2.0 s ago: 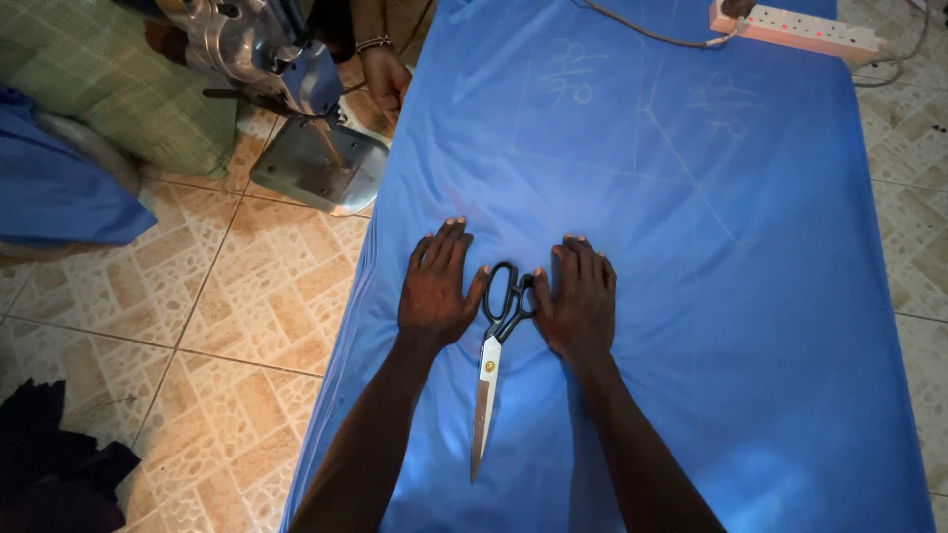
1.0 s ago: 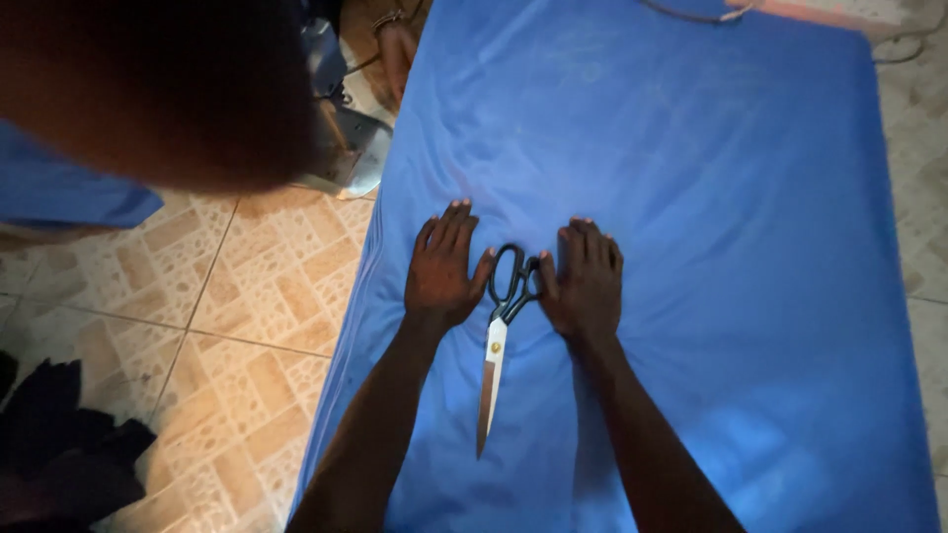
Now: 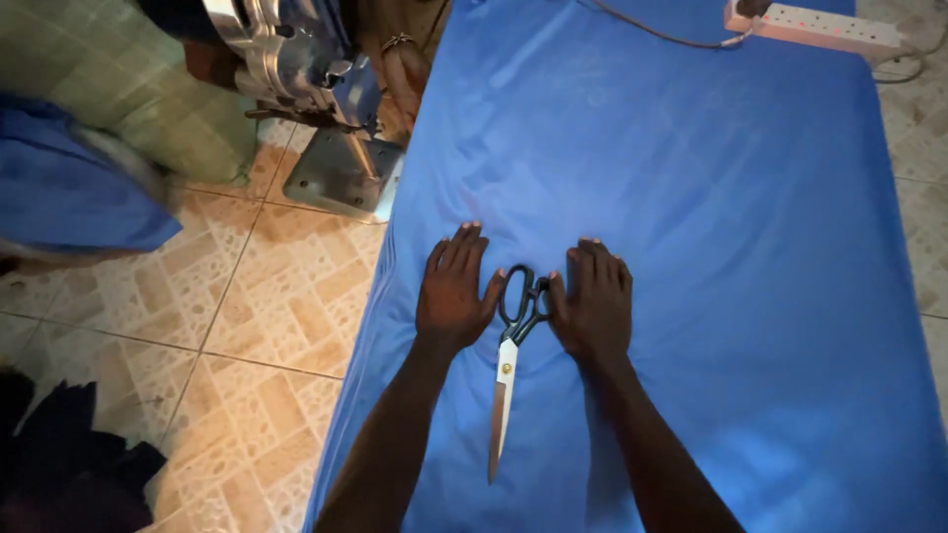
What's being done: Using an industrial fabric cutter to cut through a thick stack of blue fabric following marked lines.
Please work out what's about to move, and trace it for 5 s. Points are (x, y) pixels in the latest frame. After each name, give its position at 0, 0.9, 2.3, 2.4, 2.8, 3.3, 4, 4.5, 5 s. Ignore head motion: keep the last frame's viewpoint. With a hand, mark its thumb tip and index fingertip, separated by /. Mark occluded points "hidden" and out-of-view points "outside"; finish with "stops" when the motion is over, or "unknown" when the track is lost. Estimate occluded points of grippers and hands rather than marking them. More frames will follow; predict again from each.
left hand: (504, 269)/(487, 242) (504, 271)/(488, 243) (502, 271)/(487, 242) (503, 272)/(488, 243) (504, 272)/(488, 244) (503, 271)/(488, 241) (502, 271)/(476, 229) (452, 247)/(448, 220) (426, 186)/(392, 221)

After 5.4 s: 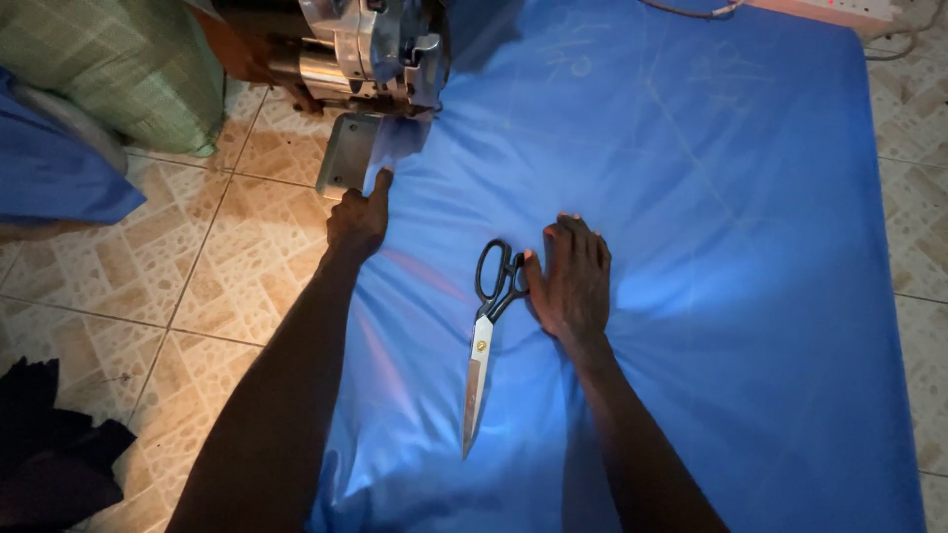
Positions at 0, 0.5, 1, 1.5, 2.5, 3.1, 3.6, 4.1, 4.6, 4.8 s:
left hand: (390, 170)/(366, 199) (393, 166)/(368, 204) (392, 170)/(369, 200) (388, 187)/(373, 193) (380, 182)/(373, 190) (381, 188)/(383, 171) (392, 163)/(370, 201) (386, 174)/(380, 173) (397, 161)/(371, 195) (390, 177)/(379, 175)
right hand: (528, 250)/(547, 230) (528, 250)/(548, 234) (527, 249)/(549, 233) (528, 250)/(549, 234) (521, 273)/(548, 233) stops

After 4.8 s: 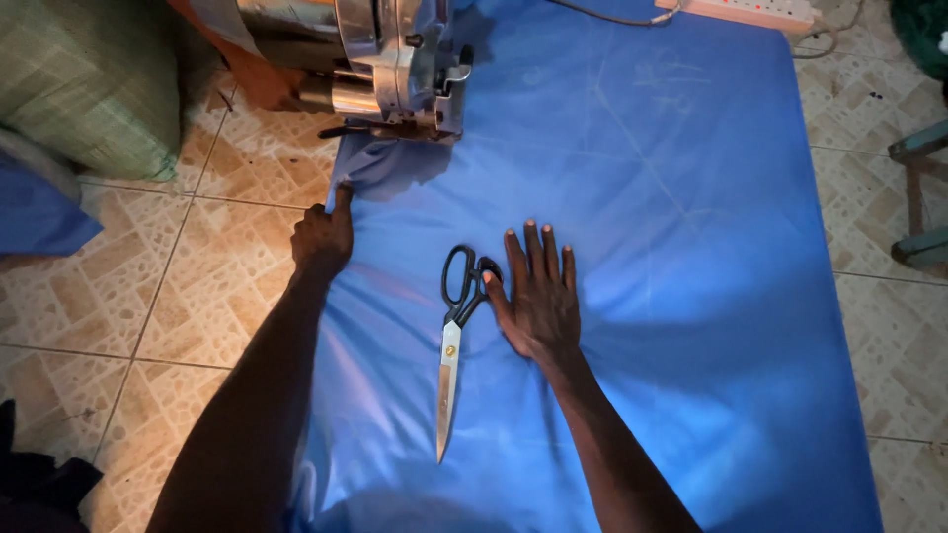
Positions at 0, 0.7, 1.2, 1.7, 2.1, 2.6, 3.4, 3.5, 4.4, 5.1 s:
left hand: (351, 192)/(341, 191) (345, 191)/(334, 191) (347, 175)/(334, 198) (346, 175)/(332, 193) (350, 169)/(334, 207) (338, 182)/(326, 211) (340, 182)/(324, 213) (338, 185)/(321, 212) (346, 181)/(327, 218) (340, 185)/(328, 205)

